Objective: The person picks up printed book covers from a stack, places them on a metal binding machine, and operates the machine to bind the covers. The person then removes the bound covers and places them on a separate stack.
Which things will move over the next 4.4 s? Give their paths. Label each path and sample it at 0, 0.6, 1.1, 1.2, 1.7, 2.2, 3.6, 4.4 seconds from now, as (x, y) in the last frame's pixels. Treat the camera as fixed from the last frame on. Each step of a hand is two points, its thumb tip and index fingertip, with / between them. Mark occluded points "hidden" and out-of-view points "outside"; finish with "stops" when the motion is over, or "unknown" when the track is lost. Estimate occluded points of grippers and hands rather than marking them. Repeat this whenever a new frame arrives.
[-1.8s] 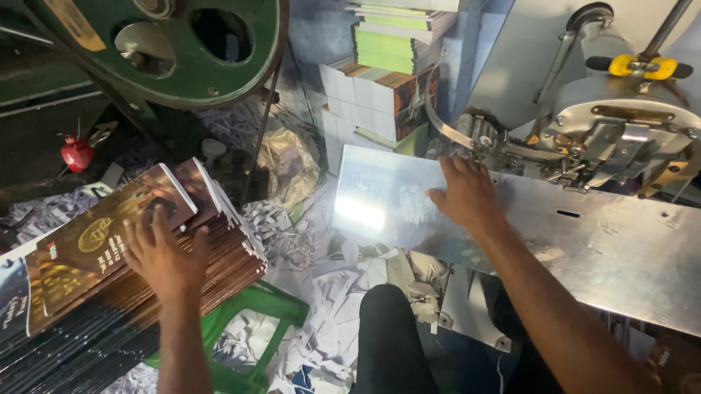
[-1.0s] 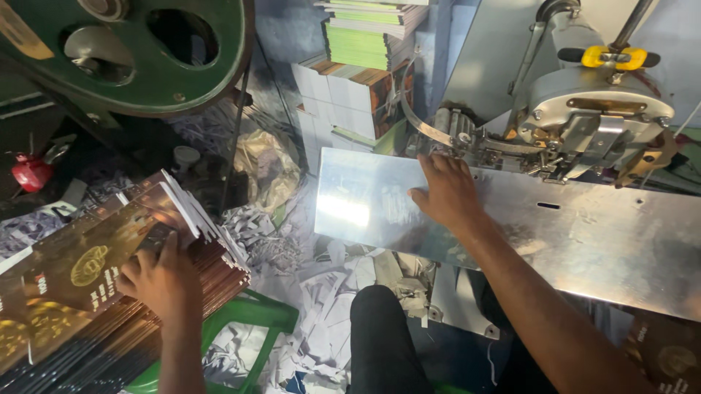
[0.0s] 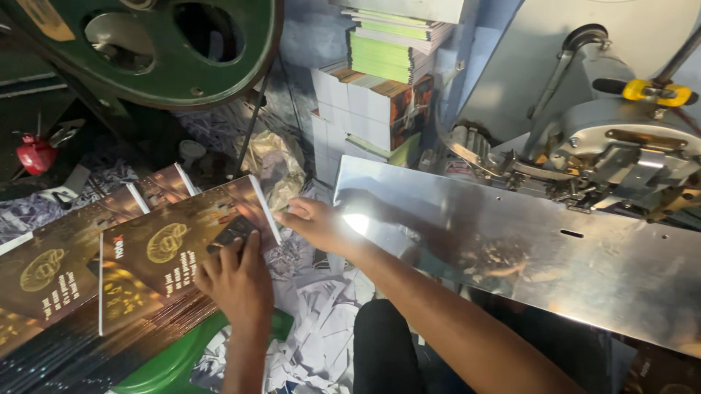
brown glossy notebook: (184, 252) (230, 244) (343, 236) (357, 234) (393, 239) (396, 220) (358, 196) (410, 221)
left hand: (256, 253)/(252, 234) (287, 284)/(285, 259) (291, 218)/(280, 185) (302, 214)/(297, 187) (339, 216)/(317, 205) (330, 247)/(334, 233) (285, 167)/(293, 156) (357, 176)/(343, 176)
right hand: (279, 216)/(290, 201) (296, 238)/(290, 229) (403, 238)/(391, 225) (419, 240)/(407, 226) (458, 249)/(447, 233) (468, 238)/(455, 222) (429, 208)/(420, 209) (485, 202)/(491, 222)

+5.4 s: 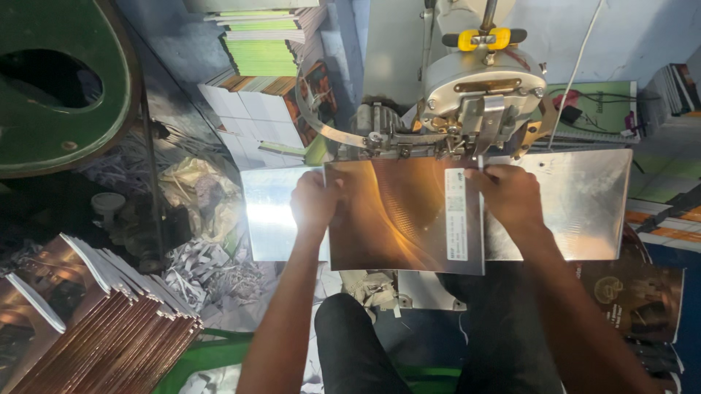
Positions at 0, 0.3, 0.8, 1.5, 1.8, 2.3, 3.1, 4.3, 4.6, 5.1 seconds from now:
brown glossy notebook: (405, 216) (414, 213) (415, 214) (461, 216) (467, 216) (494, 214) (525, 215) (646, 202) outside outside
left hand: (340, 182)/(328, 186) (350, 181)/(337, 186) (347, 184)/(335, 173) (388, 194)/(389, 175) (393, 195)/(394, 174) (420, 195)/(423, 174) (449, 198)/(451, 174) (445, 216)/(442, 213) (444, 217)/(439, 215) (445, 219)/(437, 219)
right hand: (469, 174)/(481, 184) (480, 177)/(500, 151) (483, 184)/(489, 153) (532, 181)/(538, 153) (538, 181)/(543, 153) (485, 183)/(490, 154) (507, 187)/(510, 154) (687, 195)/(683, 177) outside outside

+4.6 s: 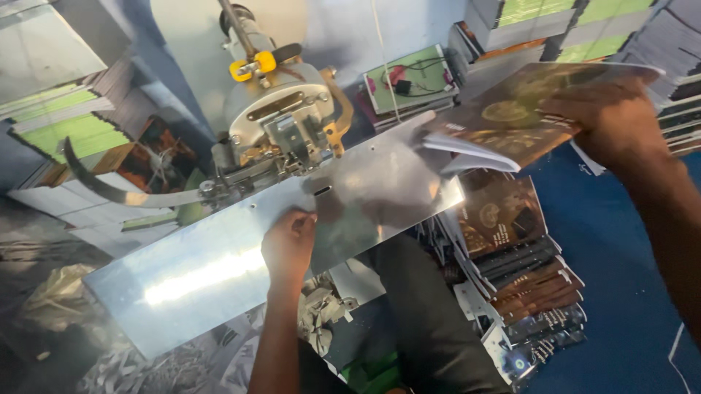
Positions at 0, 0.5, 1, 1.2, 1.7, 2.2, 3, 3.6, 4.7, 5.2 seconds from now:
brown glossy notebook: (526, 115) (522, 149) (478, 158) (478, 158) (478, 158) (478, 158) (478, 158) hidden hidden hidden
left hand: (313, 217)/(310, 217) (313, 219)/(308, 221) (314, 221)/(308, 224) (315, 222)/(308, 224) (310, 227)/(300, 208) (288, 236)/(282, 232) (202, 293)/(194, 284) outside outside outside
right hand: (559, 113)/(551, 113) (540, 182)/(529, 160) (533, 217)/(519, 185) (527, 192)/(512, 158) (431, 176)/(417, 143) (358, 203)/(345, 188) (234, 232)/(202, 218) (216, 240)/(186, 214) (179, 294)/(161, 262) outside

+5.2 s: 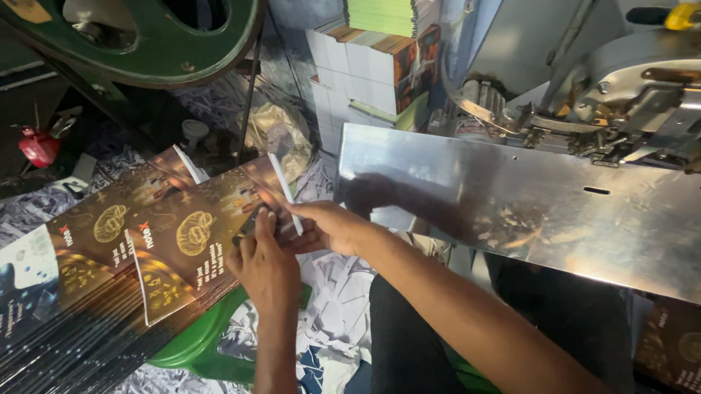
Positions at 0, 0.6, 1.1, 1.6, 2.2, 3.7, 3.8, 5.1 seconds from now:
brown glossy notebook: (208, 238) (310, 218) (389, 199) (411, 200) (397, 194) (375, 160) (384, 166) (512, 199)
left hand: (280, 240)/(263, 211) (249, 199)/(231, 172) (316, 175)/(303, 157) (335, 179)/(317, 166) (322, 233)/(321, 219) (295, 123)/(300, 119) (312, 126)/(313, 126) (431, 154)/(418, 157)
right hand: (291, 206)/(283, 219) (381, 219)/(371, 208) (458, 218)/(444, 203) (476, 222)/(463, 209) (471, 220)/(458, 203) (446, 157)/(436, 155) (452, 153)/(445, 158) (584, 180)/(592, 193)

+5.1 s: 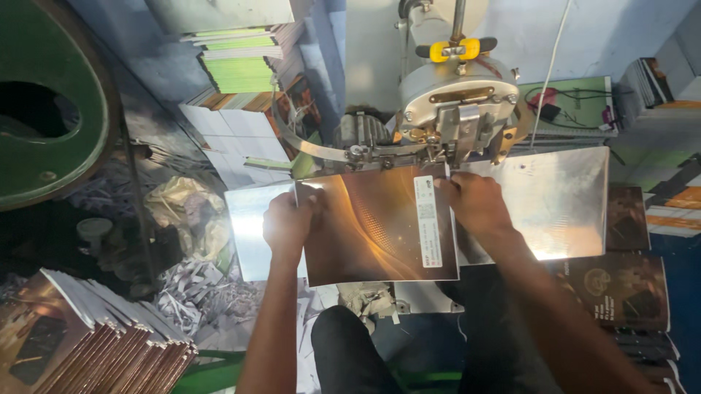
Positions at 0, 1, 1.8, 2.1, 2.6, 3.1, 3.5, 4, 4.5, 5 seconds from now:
brown glossy notebook: (376, 224) (406, 225) (452, 221) (459, 221) (484, 216) (506, 216) (510, 214) (507, 218) (538, 217) (641, 216)
left hand: (310, 197)/(302, 202) (337, 193)/(334, 198) (381, 210)/(377, 184) (388, 209)/(385, 183) (412, 213)/(410, 189) (422, 216)/(430, 181) (426, 215)/(433, 181) (429, 217)/(428, 183) (430, 220)/(429, 212) (431, 223)/(427, 223)
right hand: (439, 183)/(451, 190) (474, 193)/(473, 160) (521, 188)/(524, 154) (530, 187)/(533, 154) (472, 185)/(474, 155) (480, 191)/(484, 159) (486, 190)/(489, 158) (515, 193)/(497, 165) (553, 189)/(546, 154) (674, 183)/(666, 161)

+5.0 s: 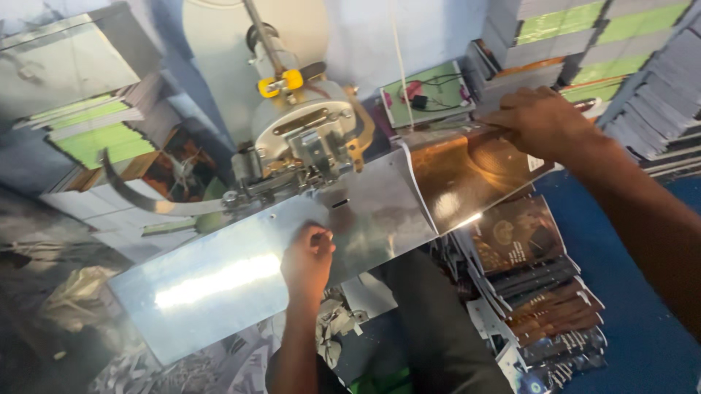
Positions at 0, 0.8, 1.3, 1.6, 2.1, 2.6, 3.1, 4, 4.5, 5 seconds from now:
brown glossy notebook: (482, 170) (536, 178) (502, 226) (502, 226) (502, 226) (502, 226) (502, 226) (502, 226) hidden hidden
left hand: (328, 234)/(326, 234) (326, 235)/(320, 238) (325, 240)/(320, 242) (317, 242)/(319, 235) (295, 250)/(295, 232) (257, 278)/(243, 262) (248, 291)/(232, 268) outside outside outside
right hand: (495, 136)/(484, 120) (583, 204)/(561, 200) (560, 233)/(551, 211) (543, 189)/(530, 167) (411, 208)/(396, 189) (305, 248)/(286, 231) (251, 252)/(229, 227) (219, 257)/(206, 225) (220, 260)/(206, 226) (170, 337)/(157, 314)

